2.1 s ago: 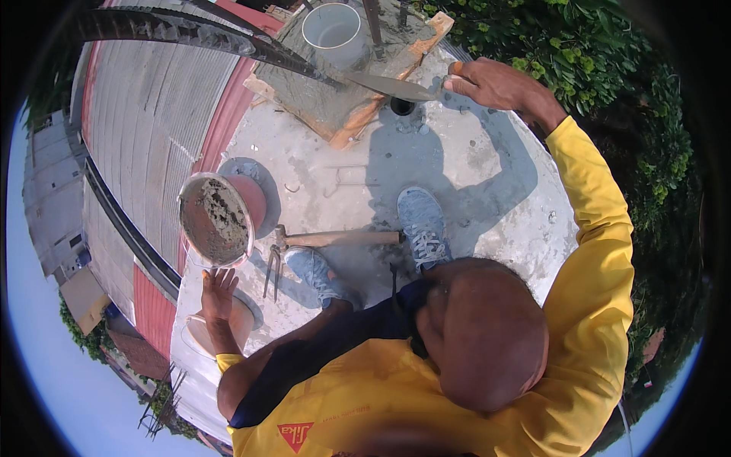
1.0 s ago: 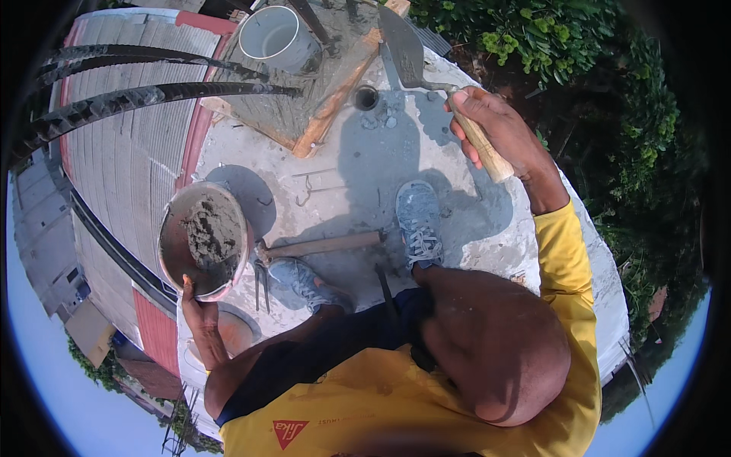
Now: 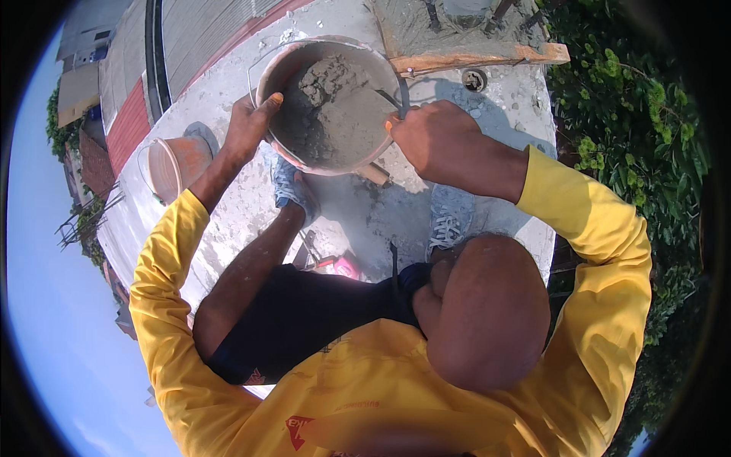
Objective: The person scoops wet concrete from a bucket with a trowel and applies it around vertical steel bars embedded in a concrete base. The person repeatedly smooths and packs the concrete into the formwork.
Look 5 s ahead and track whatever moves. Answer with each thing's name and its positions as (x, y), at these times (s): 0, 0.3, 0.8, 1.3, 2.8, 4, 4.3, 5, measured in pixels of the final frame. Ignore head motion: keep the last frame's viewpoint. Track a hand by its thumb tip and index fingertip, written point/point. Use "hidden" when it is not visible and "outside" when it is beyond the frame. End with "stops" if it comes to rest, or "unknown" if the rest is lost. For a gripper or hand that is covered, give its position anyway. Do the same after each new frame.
steel trowel with wooden handle: (400, 105) (366, 130) (387, 146) (569, 127) (560, 43) (586, 99) (539, 112) (569, 86)
pink bucket of wet concrete: (329, 106) (343, 107) (322, 97) (290, 103) (273, 110) (278, 110) stops
left hand: (282, 98)/(281, 103) (292, 97)/(292, 99) (267, 96)/(274, 101) (253, 99)/(259, 100) (242, 102)/(248, 103) (246, 101)/(250, 103) (247, 100)/(253, 103) (249, 98)/(256, 100)
right hand: (418, 142)/(408, 134) (409, 147)/(391, 130) (425, 195)/(414, 154) (556, 174)/(564, 145) (557, 69)/(563, 49) (586, 121)/(583, 106) (550, 141)/(541, 127) (566, 118)/(572, 101)

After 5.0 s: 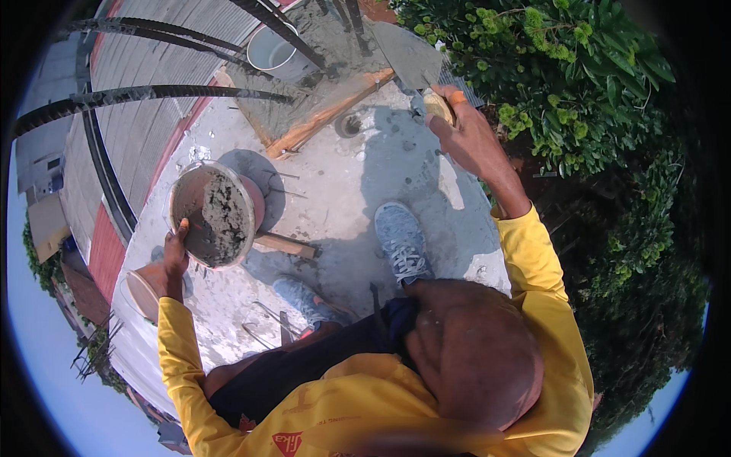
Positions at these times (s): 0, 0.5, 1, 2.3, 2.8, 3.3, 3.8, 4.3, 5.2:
steel trowel with wooden handle: (423, 82) (425, 119) (388, 129) (415, 104) (408, 59) (379, 70) (280, 191) (296, 211) (306, 230)
pink bucket of wet concrete: (215, 214) (217, 216) (218, 214) (219, 212) (218, 212) (221, 215) (245, 209) (250, 209) (234, 206)
left hand: (184, 220)/(191, 218) (184, 220)/(192, 223) (185, 220)/(192, 222) (186, 219)/(195, 222) (185, 219)/(193, 221) (185, 224)/(192, 229) (203, 215)/(206, 209) (210, 207)/(211, 200) (185, 210)/(196, 215)
right hand: (431, 117)/(437, 93) (456, 132)/(439, 125) (411, 154)/(396, 144) (437, 171)/(423, 128) (479, 105)/(440, 77) (405, 132)/(399, 98) (316, 216)/(299, 194) (331, 236)/(317, 214) (342, 251)/(323, 226)

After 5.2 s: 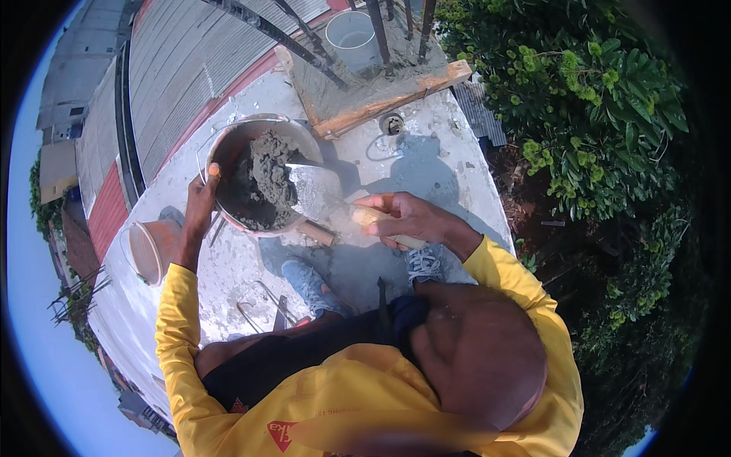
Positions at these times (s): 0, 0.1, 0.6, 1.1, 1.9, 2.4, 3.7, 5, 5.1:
steel trowel with wooden handle: (340, 206) (373, 198) (429, 75) (396, 64) (399, 61) (407, 61) (323, 163) (313, 204) (313, 197)
pink bucket of wet concrete: (265, 176) (261, 176) (255, 177) (251, 181) (249, 186) (257, 181) (281, 178) (280, 170) (277, 170)
left hand: (216, 167)/(224, 177) (213, 169)/(220, 179) (206, 174)/(215, 182) (207, 181)/(213, 189) (205, 181)/(213, 190) (211, 178)/(218, 191) (234, 169)/(239, 174) (233, 155)/(240, 158) (225, 158)/(236, 167)
right hand: (373, 231)/(356, 207) (401, 235)/(384, 208) (427, 125)/(440, 88) (398, 104)/(405, 73) (408, 105)/(404, 75) (427, 95)/(414, 69) (361, 210)/(348, 184) (344, 213)/(328, 197) (346, 212)/(329, 195)

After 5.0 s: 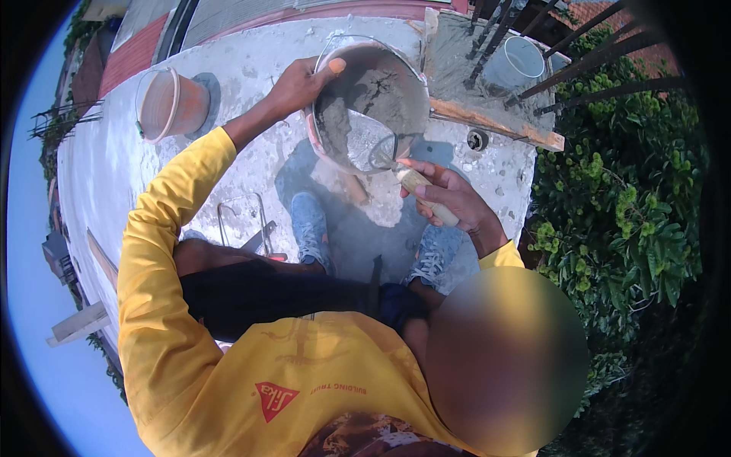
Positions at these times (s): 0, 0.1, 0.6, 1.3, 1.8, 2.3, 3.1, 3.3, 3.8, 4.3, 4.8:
steel trowel with wooden handle: (388, 160) (393, 154) (487, 209) (531, 107) (523, 97) (525, 94) (527, 96) (533, 106) (488, 204) (425, 144) (398, 176)
pink bucket of wet concrete: (368, 109) (363, 106) (334, 99) (328, 98) (322, 101) (319, 101) (321, 101) (327, 102) (356, 110) (369, 116) (373, 117)
left hand: (341, 64)/(334, 72) (328, 61)/(322, 77) (293, 64)/(294, 79) (284, 70)/(286, 84) (281, 75)/(281, 91) (276, 76)/(279, 96) (277, 79)/(279, 93) (282, 74)/(284, 92) (318, 79)/(311, 89) (340, 84)/(337, 79) (350, 82)/(347, 77)
right hand: (417, 187)/(402, 162) (419, 188)/(403, 162) (495, 263)/(490, 225) (505, 129)/(529, 111) (501, 124)/(520, 105) (511, 111)/(524, 95) (514, 114)/(523, 97) (519, 127)/(533, 106) (489, 261)/(496, 221) (445, 199)/(438, 171) (416, 216)/(410, 198)

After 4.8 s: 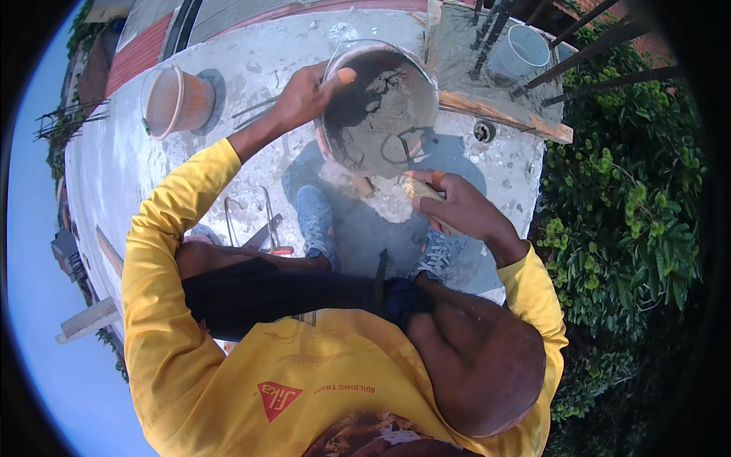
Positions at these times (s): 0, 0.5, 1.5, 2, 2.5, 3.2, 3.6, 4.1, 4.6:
steel trowel with wooden handle: (402, 169) (388, 166) (562, 213) (575, 106) (573, 94) (563, 104) (568, 98) (570, 106) (561, 114)
pink bucket of wet concrete: (377, 110) (376, 107) (330, 93) stops
left hand: (352, 75)/(349, 70) (347, 73)/(344, 70) (286, 63)/(290, 78) stops
right hand: (420, 210)/(415, 191) (409, 200)/(402, 173) (567, 255)/(565, 226) (568, 119)/(578, 105) (561, 114)/(572, 99) (556, 114)/(566, 103) (562, 104)/(561, 94) (562, 123)/(569, 110) (558, 126)/(566, 113)

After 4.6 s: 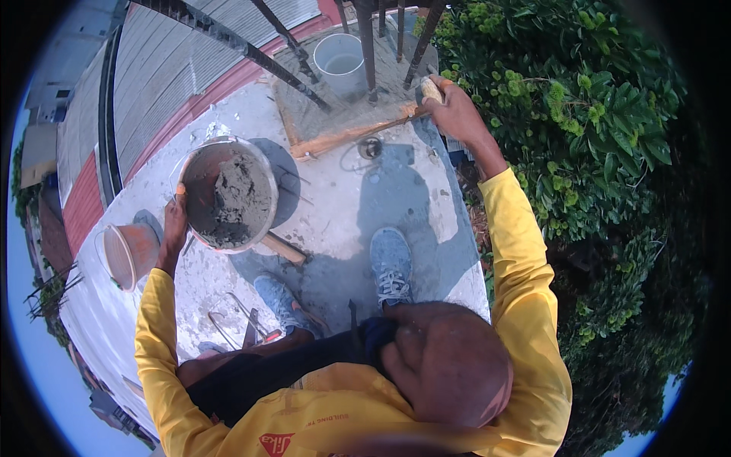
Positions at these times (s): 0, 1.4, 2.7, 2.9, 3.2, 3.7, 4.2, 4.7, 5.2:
steel trowel with wooden handle: (426, 82) (430, 62) (461, 202) (373, 220) (317, 210) (289, 221) (277, 246) (279, 220) (315, 222)
pink bucket of wet concrete: (228, 194) (226, 199) (237, 196) (255, 194) (264, 199) (256, 201) (246, 207) (242, 193) (236, 193)
left hand: (181, 191)/(194, 199) (182, 196)/(190, 199) (183, 190)/(196, 201) (204, 183)/(210, 184) (224, 186)/(223, 182) (217, 191)/(217, 180) (207, 191)/(220, 180) (186, 188)/(212, 195) (183, 189)/(200, 199)
right hand: (428, 96)/(433, 76) (446, 61)/(442, 71) (485, 219)/(478, 201) (406, 255)/(398, 227) (336, 236)/(323, 216) (308, 249)/(304, 227) (302, 273)/(298, 243) (303, 244)/(299, 227) (360, 248)/(344, 226)

